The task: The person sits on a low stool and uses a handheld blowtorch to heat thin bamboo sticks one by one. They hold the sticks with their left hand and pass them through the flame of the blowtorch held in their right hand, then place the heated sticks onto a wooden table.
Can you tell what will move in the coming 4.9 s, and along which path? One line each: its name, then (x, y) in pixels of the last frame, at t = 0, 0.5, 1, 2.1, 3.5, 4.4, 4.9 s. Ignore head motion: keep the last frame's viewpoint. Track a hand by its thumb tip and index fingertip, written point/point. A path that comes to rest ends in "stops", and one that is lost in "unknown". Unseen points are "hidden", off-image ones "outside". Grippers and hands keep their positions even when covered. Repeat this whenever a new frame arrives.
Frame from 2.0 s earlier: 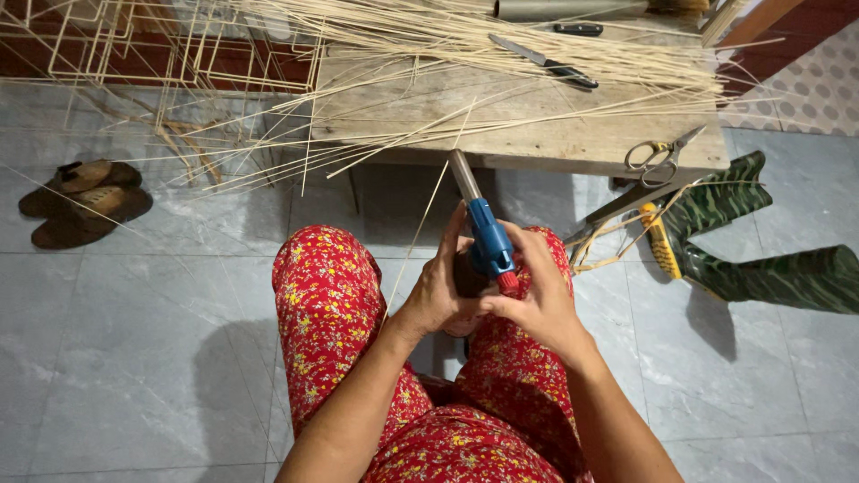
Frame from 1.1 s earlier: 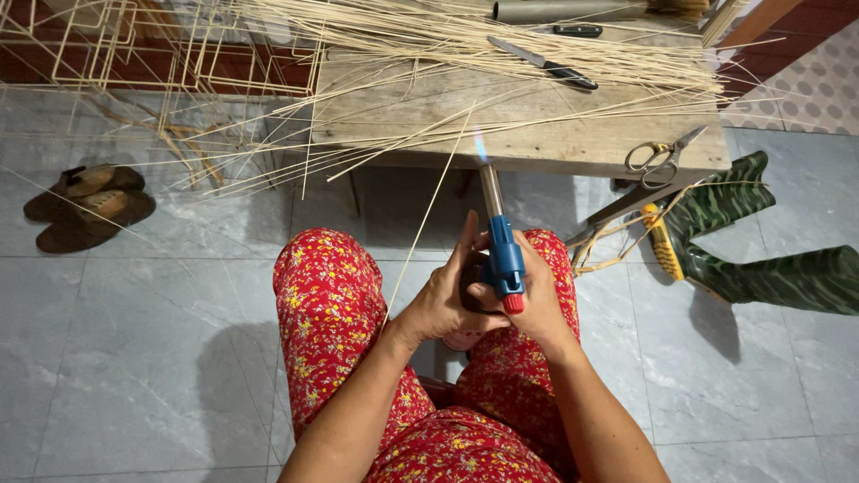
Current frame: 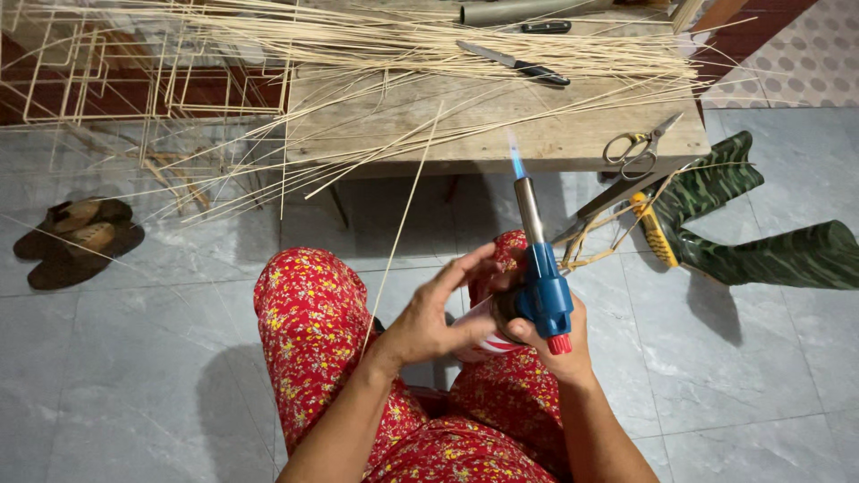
blue blowtorch with red gas canister: (532, 303) (517, 298) (490, 275) (486, 275) (493, 276) (489, 287) (485, 279)
left hand: (492, 328)/(490, 249) (518, 344)/(498, 238) (500, 322)/(467, 229) (497, 316)/(460, 225) (468, 320)/(448, 241) (483, 331)/(455, 241) (488, 324)/(459, 237)
right hand: (512, 328)/(519, 263) (492, 333)/(530, 252) (504, 318)/(523, 322) (505, 304)/(522, 321) (473, 288)/(482, 241) (472, 325)/(490, 251) (504, 319)/(519, 320)

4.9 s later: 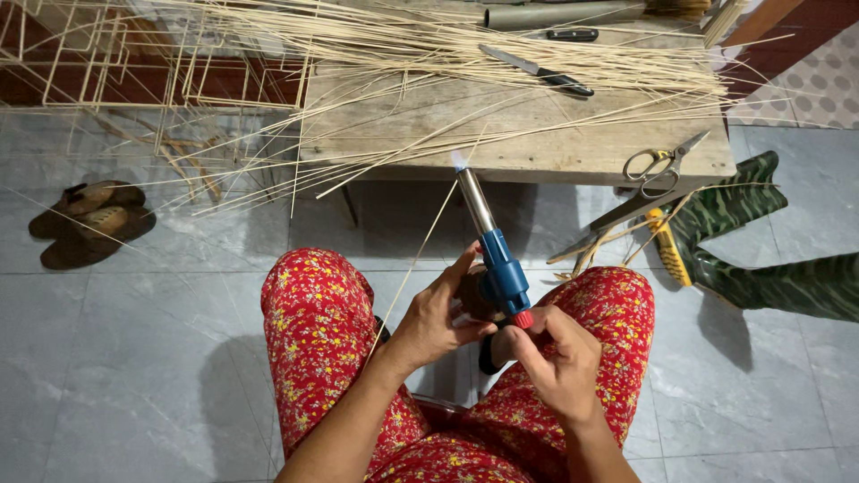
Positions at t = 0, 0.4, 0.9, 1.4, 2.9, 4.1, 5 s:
blue blowtorch with red gas canister: (495, 286) (494, 285) (494, 285) (494, 285) (506, 277) (503, 270) (492, 275)
thin bamboo stick: (408, 270) (408, 270) (408, 270) (408, 270) (408, 270) hidden (330, 260)
left hand: (497, 332)/(472, 241) (497, 333)/(472, 243) (497, 331)/(472, 243) (500, 332)/(472, 242) (397, 293)/(371, 250) (288, 295)/(267, 280) (318, 295)/(334, 287)
right hand: (513, 327)/(528, 330) (512, 319)/(527, 335) (514, 316)/(526, 331) (514, 314)/(526, 331) (487, 289)/(492, 252) (491, 284)/(490, 252) (484, 299)/(465, 230)

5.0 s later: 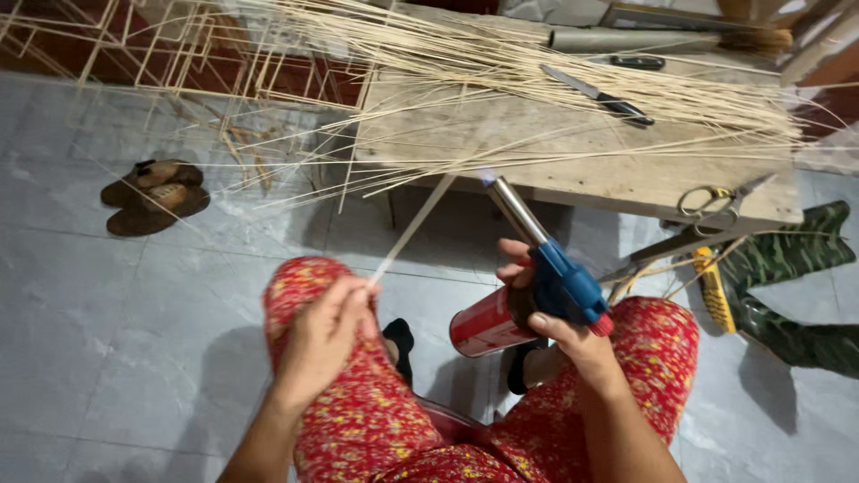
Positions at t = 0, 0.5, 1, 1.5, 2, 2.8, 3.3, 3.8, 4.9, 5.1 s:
blue blowtorch with red gas canister: (541, 298) (566, 270) (572, 274) (529, 326) (540, 307) (534, 324) (560, 294) (528, 332) (546, 318) (556, 307)
thin bamboo stick: (387, 263) (448, 298) (402, 270) (391, 259) (392, 271) (399, 267) (409, 267) (408, 261) (434, 249) (435, 249)
left hand: (363, 293)/(379, 287) (422, 324)/(424, 302) (350, 313)/(355, 296) (364, 294)/(368, 274) (369, 302)/(373, 282) (376, 304)/(379, 285) (383, 307)/(390, 292) (386, 301)/(394, 288) (426, 274)/(435, 271) (432, 269)/(441, 264)
right hand: (530, 321)/(517, 249) (557, 283)/(563, 234) (562, 284)/(573, 227) (515, 346)/(506, 306) (527, 322)/(520, 282) (522, 343)/(513, 305) (549, 304)/(555, 266) (515, 352)/(502, 314) (530, 334)/(523, 295) (547, 319)/(543, 276)

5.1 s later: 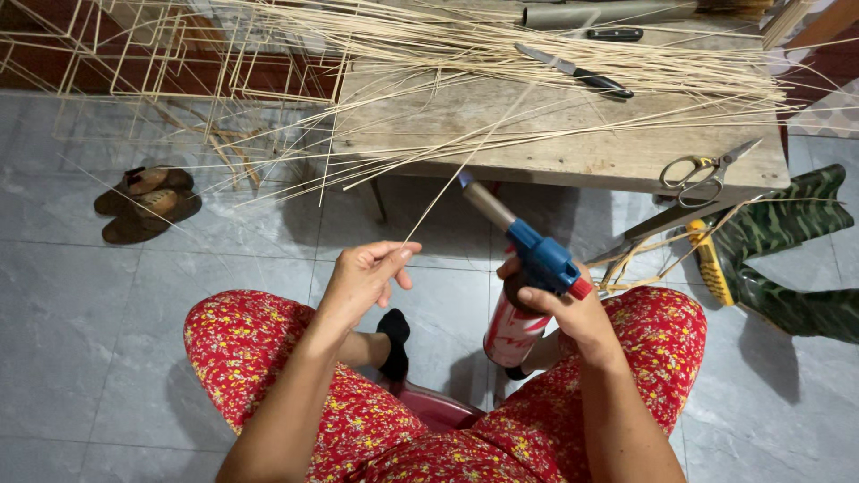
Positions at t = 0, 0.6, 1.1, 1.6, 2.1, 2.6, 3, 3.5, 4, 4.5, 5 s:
blue blowtorch with red gas canister: (532, 283) (526, 294) (523, 295) (523, 289) (530, 261) (554, 224) (559, 220) (530, 267) (535, 258) (519, 280) (545, 252)
thin bamboo stick: (412, 233) (425, 228) (426, 224) (420, 218) (452, 229) (471, 242) (439, 243) (385, 233) (399, 231) (400, 230) (407, 231)
left hand: (407, 253)/(418, 248) (423, 246)/(431, 241) (422, 237)/(424, 226) (414, 235)/(414, 223) (443, 250)/(442, 239) (416, 299)/(426, 286) (342, 318)/(355, 312) (355, 282)/(363, 273) (357, 288)/(367, 277) stops
right hand: (522, 295)/(518, 253) (509, 312)/(501, 275) (507, 311)/(500, 276) (512, 305)/(505, 267) (514, 272)/(512, 219) (549, 230)/(545, 181) (554, 225)/(555, 179) (517, 272)/(514, 231) (524, 263)/(523, 224) (507, 291)/(496, 255) (537, 254)/(539, 217)

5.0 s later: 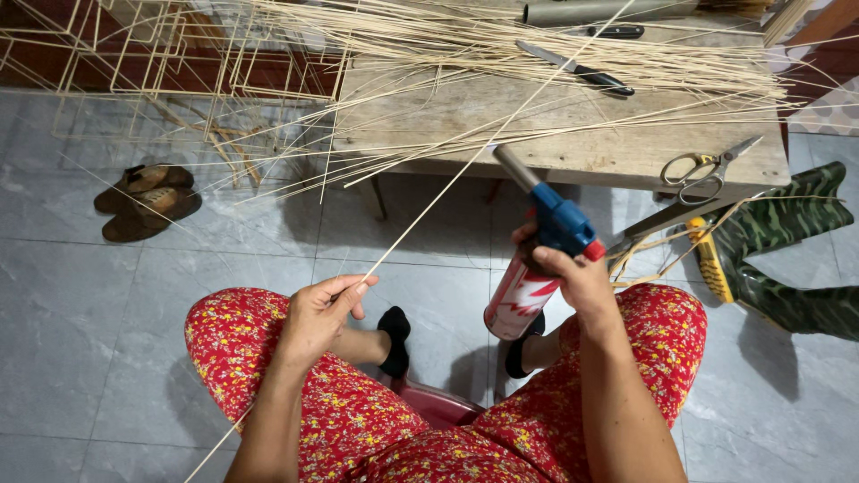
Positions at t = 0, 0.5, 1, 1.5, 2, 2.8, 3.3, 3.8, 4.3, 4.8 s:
blue blowtorch with red gas canister: (545, 251) (519, 282) (531, 271) (505, 297) (514, 286) (523, 239) (520, 237) (504, 291) (529, 250) (499, 301)
thin bamboo stick: (407, 231) (399, 229) (401, 231) (400, 231) (418, 233) (463, 248) (425, 239) (385, 238) (401, 237) (395, 237)
left hand: (363, 290)/(372, 278) (365, 277)/(374, 267) (369, 276)/(378, 264) (379, 268)/(387, 255) (389, 276)/(399, 265) (322, 266)/(287, 237) (374, 314)/(388, 305) (359, 290)/(370, 279) (365, 298)/(376, 286) (368, 285)/(377, 273)
right hand: (537, 253)/(539, 216) (508, 293)/(497, 258) (519, 278)/(516, 238) (495, 315)/(480, 277) (503, 298)/(493, 258) (518, 248)/(513, 203) (514, 245)/(507, 208) (494, 307)/(481, 271) (520, 256)/(520, 218) (492, 321)/(474, 280)

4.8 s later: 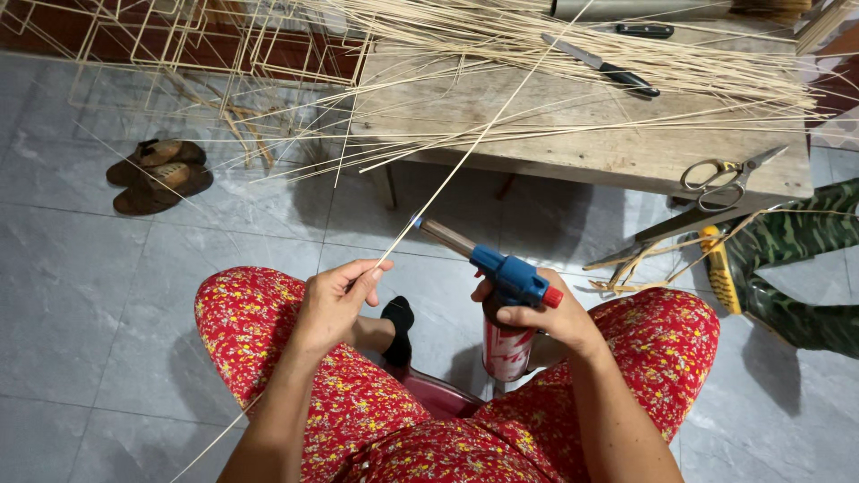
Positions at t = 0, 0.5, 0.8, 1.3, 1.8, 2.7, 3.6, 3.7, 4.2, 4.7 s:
blue blowtorch with red gas canister: (510, 298) (514, 293) (521, 280) (520, 280) (510, 294) (524, 276) (539, 227) (539, 222) (558, 180) (536, 242)
thin bamboo stick: (408, 228) (408, 227) (409, 226) (409, 224) (411, 227) (405, 223) (468, 233) (468, 236) (422, 250) (387, 239)
left hand: (378, 275)/(388, 263) (379, 273)/(386, 262) (380, 272)/(388, 261) (382, 268)/(387, 256) (376, 269)/(387, 253) (371, 264)/(381, 246) (420, 279)/(432, 264) (420, 283)/(430, 266) (352, 313)/(362, 294) (371, 261)/(377, 248)
right hand: (502, 317)/(486, 276) (501, 310)/(486, 272) (508, 289)/(500, 254) (505, 290)/(497, 254) (499, 311)/(485, 276) (512, 283)/(507, 249) (538, 233)/(528, 189) (539, 230)/(529, 185) (554, 179)/(553, 146) (526, 249)/(521, 215)

